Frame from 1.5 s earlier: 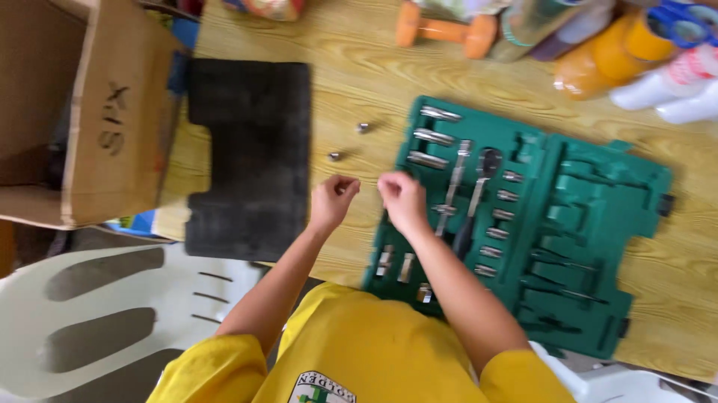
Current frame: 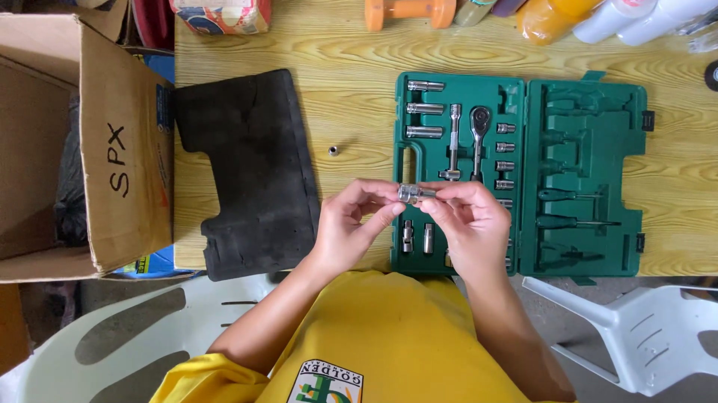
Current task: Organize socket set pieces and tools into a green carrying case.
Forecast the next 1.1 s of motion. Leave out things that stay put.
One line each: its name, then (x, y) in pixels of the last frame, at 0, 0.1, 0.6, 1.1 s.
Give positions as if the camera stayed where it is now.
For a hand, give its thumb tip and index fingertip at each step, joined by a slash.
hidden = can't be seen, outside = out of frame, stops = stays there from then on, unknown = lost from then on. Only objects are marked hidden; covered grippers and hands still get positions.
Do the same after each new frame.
small chrome socket: (409, 195) (421, 196) (527, 165) (529, 134)
left hand: (397, 209)/(395, 189) (406, 212)/(404, 200) (510, 177)/(507, 173) (518, 139)/(512, 141)
right hand: (430, 202)/(436, 197) (441, 201)/(445, 197) (545, 172)/(542, 166) (537, 138)/(538, 135)

